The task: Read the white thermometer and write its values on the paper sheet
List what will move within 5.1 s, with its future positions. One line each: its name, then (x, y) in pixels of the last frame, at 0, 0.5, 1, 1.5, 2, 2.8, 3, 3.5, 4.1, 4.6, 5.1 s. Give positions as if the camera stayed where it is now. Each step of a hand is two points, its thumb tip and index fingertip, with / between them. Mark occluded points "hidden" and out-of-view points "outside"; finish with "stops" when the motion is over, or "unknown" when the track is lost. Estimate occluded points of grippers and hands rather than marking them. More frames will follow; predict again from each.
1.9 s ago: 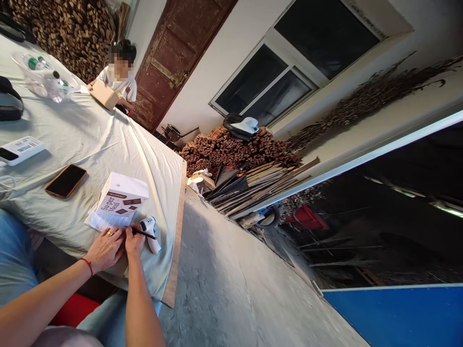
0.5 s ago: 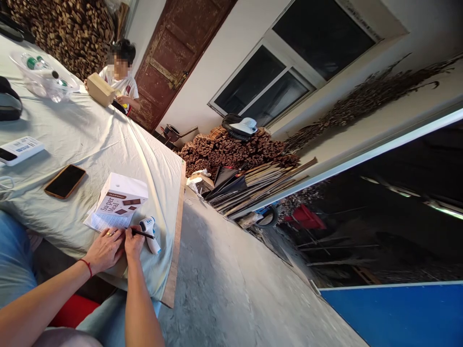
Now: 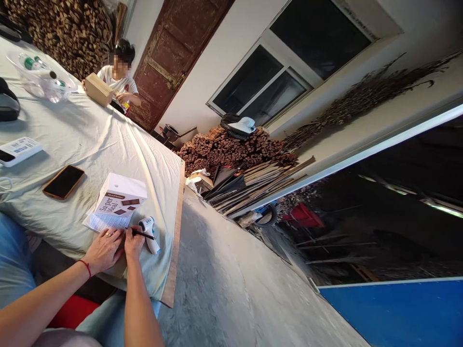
white infrared thermometer: (149, 232) (149, 232) (149, 232) (148, 228) (132, 221) (125, 219) (127, 219) (146, 222) (152, 230) stops
black pen: (143, 234) (143, 235) (124, 238) (114, 226) (114, 226) (114, 226) (114, 226) (114, 226) (125, 227) (168, 249) (162, 232)
left hand: (122, 248)/(127, 239) (122, 248)/(127, 239) (104, 223)/(104, 226) (106, 208)/(104, 194) (100, 200)/(100, 199) (101, 201)/(100, 199) (104, 205)/(101, 197) (103, 207)/(101, 192) (96, 219)/(96, 210) (96, 229)/(100, 223) (123, 244)/(125, 234)
right hand: (132, 228)/(130, 230) (133, 228)/(131, 230) (132, 240)/(128, 236) (145, 237)/(150, 235) (132, 223)/(122, 229) (125, 223)/(119, 228) (126, 223)/(120, 229) (140, 229)/(144, 227) (127, 238)/(125, 234) (144, 234)/(141, 235) (140, 222)/(138, 222)

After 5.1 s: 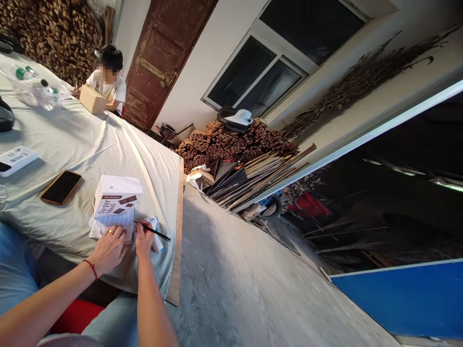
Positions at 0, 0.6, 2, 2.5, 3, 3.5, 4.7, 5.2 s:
white infrared thermometer: (153, 230) (153, 230) (153, 230) (153, 230) (153, 230) (153, 230) (153, 230) (145, 222)
black pen: (154, 231) (146, 233) (143, 232) (144, 233) (143, 232) (145, 233) (120, 234) (110, 229)
left hand: (124, 246)/(126, 237) (127, 248)/(128, 237) (126, 250)/(128, 238) (125, 250)/(127, 239) (126, 250)/(128, 238) (126, 249)/(128, 238) (98, 215)/(93, 198) (98, 204)/(96, 199)
right hand: (140, 224)/(138, 224) (131, 229)/(129, 230) (131, 229)/(129, 230) (132, 229)/(130, 230) (132, 229)/(130, 230) (134, 230)/(131, 230) (136, 239)/(135, 232) (144, 226)/(137, 228)

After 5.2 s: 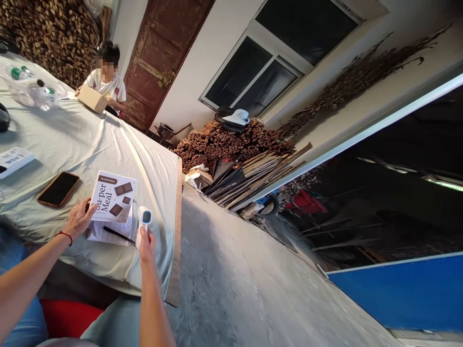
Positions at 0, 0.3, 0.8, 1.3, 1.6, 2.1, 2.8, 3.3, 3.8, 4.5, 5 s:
white infrared thermometer: (143, 222) (127, 222) (121, 222) (120, 221) (120, 220) (146, 218) (153, 229) stops
black pen: (119, 234) (119, 234) (119, 234) (119, 234) (119, 234) (119, 234) (147, 226) (154, 235) (149, 234) stops
white Super Meal box: (114, 197) (116, 196) (115, 196) (114, 195) (114, 195) (114, 194) (105, 191) stops
white paper sheet: (111, 230) (111, 230) (111, 230) (111, 230) (111, 230) (111, 230) (114, 219) stops
left hand: (95, 205)/(94, 200) (95, 206)/(97, 203) (95, 207)/(96, 203) (96, 206)/(95, 202) (98, 208)/(96, 202) (100, 211)/(92, 197) (120, 244)/(125, 233) (127, 250)/(128, 242) stops
right hand: (142, 226)/(136, 229) (129, 226)/(119, 234) (123, 227)/(115, 232) (121, 226)/(114, 229) (123, 225)/(114, 230) (141, 226)/(146, 223) (141, 230)/(139, 232) (133, 228)/(131, 229) stops

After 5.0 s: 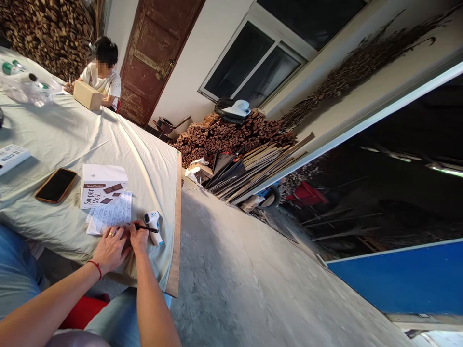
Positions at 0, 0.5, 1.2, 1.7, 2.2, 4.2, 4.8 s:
white infrared thermometer: (153, 224) (153, 224) (153, 224) (153, 224) (153, 224) (113, 214) (115, 213)
black pen: (146, 227) (144, 228) (144, 227) (146, 226) (144, 226) (124, 219) (124, 219)
left hand: (127, 245)/(130, 235) (127, 245)/(130, 235) (127, 245)/(131, 233) (127, 244)/(130, 233) (127, 246)/(129, 234) (85, 200)/(84, 196) (92, 209)/(83, 196)
right hand: (133, 225)/(131, 225) (132, 225)/(130, 226) (133, 224)/(131, 225) (134, 222)/(132, 224) (133, 223)/(131, 225) (113, 217)/(108, 226) (117, 215)/(110, 223)

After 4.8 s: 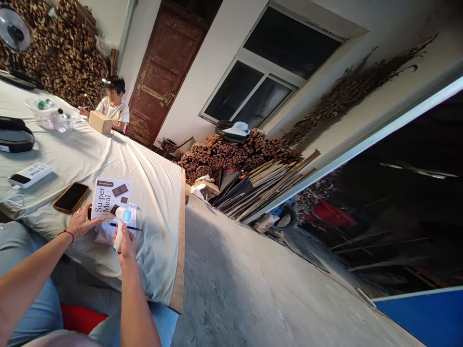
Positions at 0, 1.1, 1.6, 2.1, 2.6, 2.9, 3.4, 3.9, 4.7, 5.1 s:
white infrared thermometer: (123, 221) (159, 232) stops
black pen: (131, 227) (125, 225) (149, 222) (148, 236) stops
white paper sheet: (109, 230) (109, 230) (123, 226) stops
left hand: (102, 218)/(95, 207) (100, 219)/(91, 200) (130, 257)/(132, 243) stops
right hand: (124, 223)/(117, 232) (143, 232)/(142, 227) (144, 232)/(143, 231) (135, 234)/(133, 235) stops

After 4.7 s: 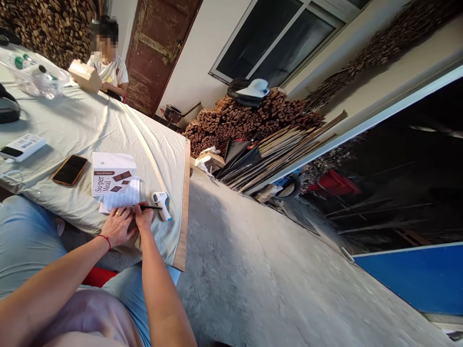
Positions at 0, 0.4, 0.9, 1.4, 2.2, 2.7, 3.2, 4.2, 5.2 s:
white infrared thermometer: (161, 202) (161, 202) (161, 202) (161, 202) (161, 202) (161, 202) (160, 198) (122, 191) (140, 194)
black pen: (150, 207) (149, 207) (149, 207) (150, 207) (151, 208) (143, 202) (113, 198) stops
left hand: (134, 227)/(137, 216) (134, 228)/(137, 216) (135, 228)/(136, 215) (134, 227)/(136, 215) (134, 227)/(136, 216) (118, 215)/(117, 216) unknown
right hand: (138, 206)/(136, 207) (139, 206)/(136, 206) (138, 207)/(136, 207) (139, 206)/(137, 207) (140, 206)/(139, 206) (145, 208)/(143, 204) (149, 207)/(153, 199) (122, 195)/(119, 203) (140, 200)/(132, 204)

